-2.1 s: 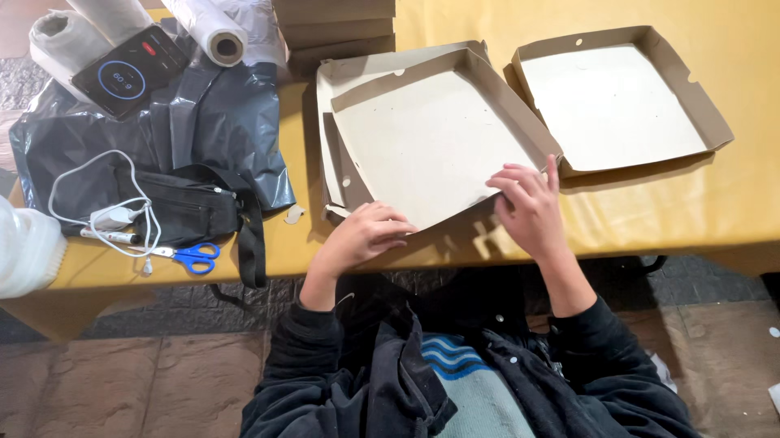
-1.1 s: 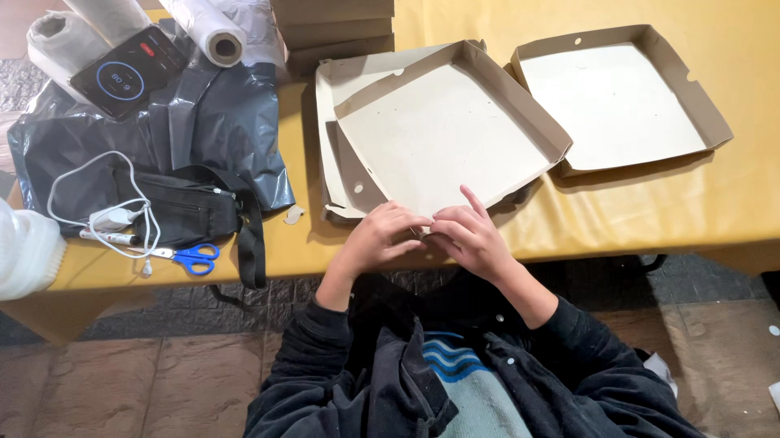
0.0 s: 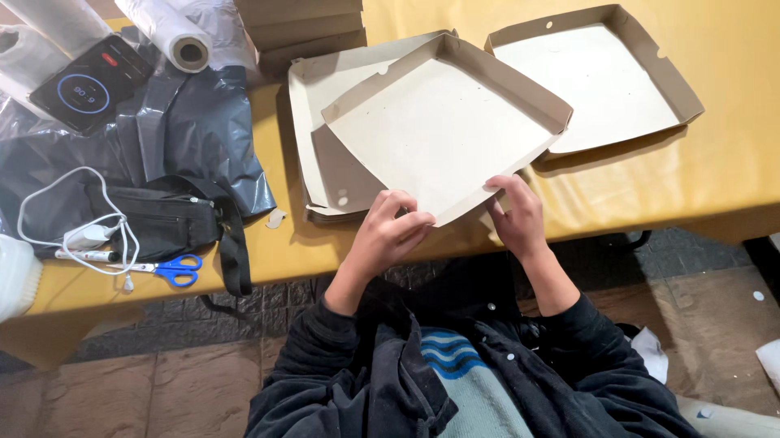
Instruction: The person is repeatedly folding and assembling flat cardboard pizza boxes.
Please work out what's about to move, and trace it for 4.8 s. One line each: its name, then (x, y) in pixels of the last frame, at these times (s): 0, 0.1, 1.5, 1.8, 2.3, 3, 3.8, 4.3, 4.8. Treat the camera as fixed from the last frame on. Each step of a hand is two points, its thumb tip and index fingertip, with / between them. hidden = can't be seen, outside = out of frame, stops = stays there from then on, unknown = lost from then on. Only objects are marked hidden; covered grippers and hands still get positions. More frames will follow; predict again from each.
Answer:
brown cardboard pizza box tray: (441, 129) (451, 129) (622, 68) (615, 74) (600, 76) (602, 80) (590, 90) stops
brown cardboard pizza box tray: (331, 140) (331, 140) (331, 140) (331, 140) (331, 140) (331, 140) (390, 131) stops
left hand: (429, 223)/(432, 220) (437, 224)/(438, 217) (581, 133)/(577, 128) (566, 142)/(564, 136) (559, 149)/(554, 141) (557, 137)/(559, 123) (456, 195)/(454, 181) (453, 166)/(452, 167) (453, 163)/(450, 164)
right hand: (485, 192)/(487, 185) (491, 192)/(493, 184) (626, 126)/(643, 119) (614, 129)/(636, 112) (609, 129)/(634, 112) (616, 140)/(640, 120) (506, 164)/(500, 153) (508, 154)/(502, 144) (481, 148)/(489, 146)

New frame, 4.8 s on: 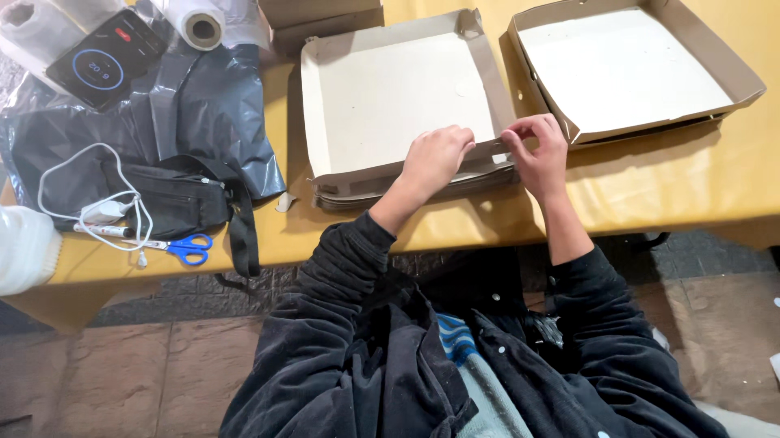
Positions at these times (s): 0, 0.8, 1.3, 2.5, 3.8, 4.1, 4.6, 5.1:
brown cardboard pizza box tray: (402, 103) (404, 101) (402, 103) (415, 126) (423, 104) (424, 106) (425, 119) (423, 119)
left hand: (471, 143)/(468, 145) (467, 154)/(466, 153) (366, 189)/(364, 178) (374, 233)/(379, 231) (411, 213)/(442, 178) (415, 208)/(420, 199) (357, 190)/(358, 186) (374, 215)/(370, 210)
right hand: (502, 129)/(510, 126) (508, 131)/(520, 122) (473, 158)/(479, 144) (505, 178)/(504, 178) (420, 207)/(421, 198) (425, 216)/(430, 201) (462, 216)/(461, 211) (511, 179)/(505, 169)

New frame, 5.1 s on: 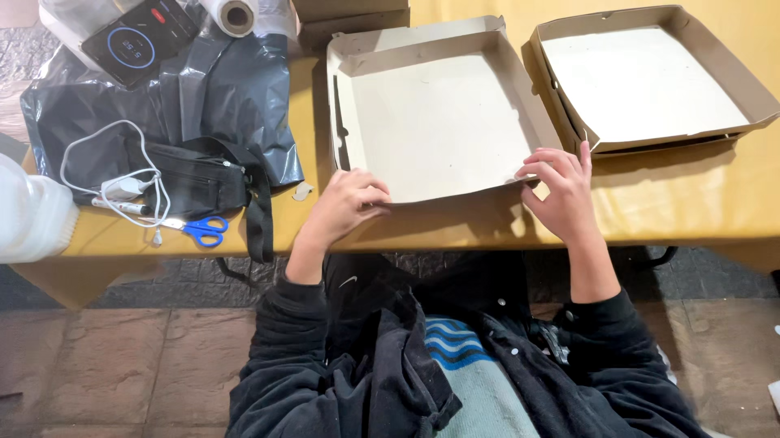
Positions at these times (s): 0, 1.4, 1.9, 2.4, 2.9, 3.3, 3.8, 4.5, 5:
left hand: (390, 212)/(386, 207) (416, 208)/(421, 207) (410, 197)/(430, 195) (399, 191)/(429, 184) (367, 182)/(386, 175) (344, 178)/(346, 171) (387, 209)/(381, 205) (401, 230)/(404, 218) (403, 220)/(409, 217)
right hand: (526, 187)/(521, 176) (421, 239)/(420, 236) (424, 217)/(421, 212) (421, 212)/(418, 205) (433, 234)/(435, 215) (486, 224)/(477, 219) (497, 189)/(489, 187) (412, 235)/(402, 234) (411, 248)/(408, 250)

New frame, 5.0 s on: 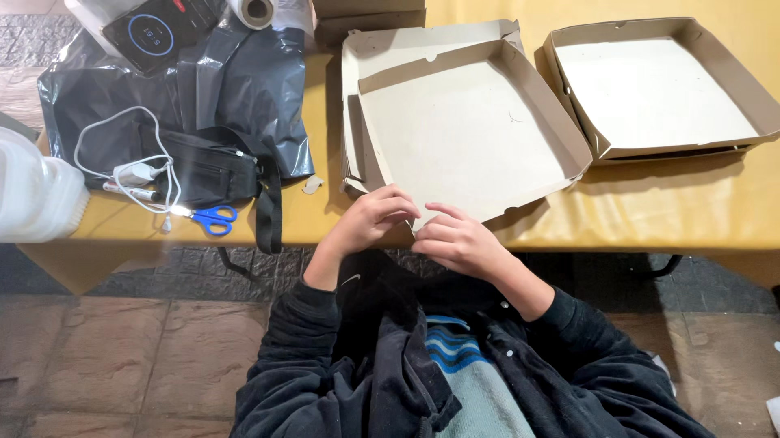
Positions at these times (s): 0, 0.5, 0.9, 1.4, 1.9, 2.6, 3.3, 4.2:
brown cardboard pizza box tray: (466, 134) (468, 128) (467, 127) (456, 130) (459, 125) (618, 81) (675, 65) (672, 79)
left hand: (412, 219)/(419, 216) (402, 208)/(432, 196) (392, 205)/(421, 196) (363, 184)/(376, 167) (377, 188)/(368, 186) (538, 171)/(558, 171) (606, 120)/(641, 120) (599, 165)/(625, 139)
right hand: (418, 247)/(415, 248) (416, 223)/(415, 219) (415, 236)/(414, 221) (448, 241)/(448, 233) (529, 208)/(524, 205) (743, 142)/(734, 141) outside (767, 138)/(775, 93)

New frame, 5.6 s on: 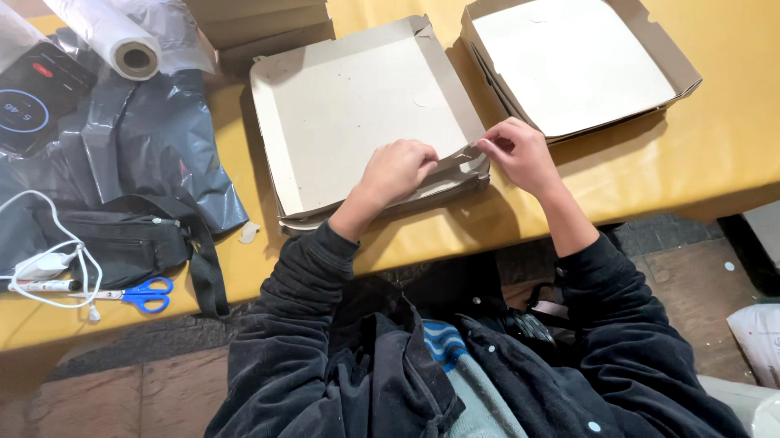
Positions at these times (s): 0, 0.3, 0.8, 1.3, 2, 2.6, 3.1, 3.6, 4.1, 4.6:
brown cardboard pizza box tray: (363, 116) (360, 118) (361, 118) (368, 117) (375, 138) (360, 129) (361, 128) (362, 126) (365, 124) (377, 136)
left hand: (434, 165)/(436, 165) (437, 168)/(438, 170) (382, 196)/(386, 191) (297, 219)/(299, 213) (344, 257)/(344, 253) (378, 245)/(384, 232) (385, 237)/(386, 215) (381, 244)/(391, 216) (374, 239)/(381, 208) (299, 220)/(306, 212)
right hand: (477, 144)/(481, 139) (467, 156)/(471, 139) (470, 169)/(469, 155) (468, 162)/(473, 155) (502, 167)/(501, 147) (452, 182)/(448, 157) (395, 241)/(390, 240) (391, 239)/(388, 237) (386, 246)/(382, 224) (436, 232)/(433, 226)

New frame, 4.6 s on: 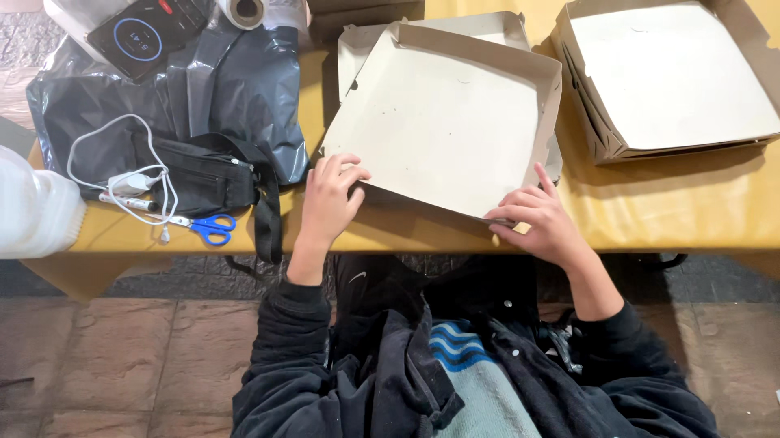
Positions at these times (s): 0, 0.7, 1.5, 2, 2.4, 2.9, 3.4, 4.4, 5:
left hand: (357, 188)/(365, 181) (400, 235)/(401, 234) (430, 246)/(434, 246) (423, 244)/(435, 235) (420, 234)/(442, 216) (421, 229)/(439, 214) (375, 205)/(376, 196) (419, 234)/(429, 230) (436, 232)/(436, 217)
right hand: (489, 224)/(488, 217) (555, 180)/(545, 167) (438, 254)/(435, 254) (437, 254)/(436, 253) (443, 241)/(435, 239) (430, 228)/(428, 223) (455, 238)/(455, 230) (495, 204)/(488, 189) (442, 240)/(437, 234)

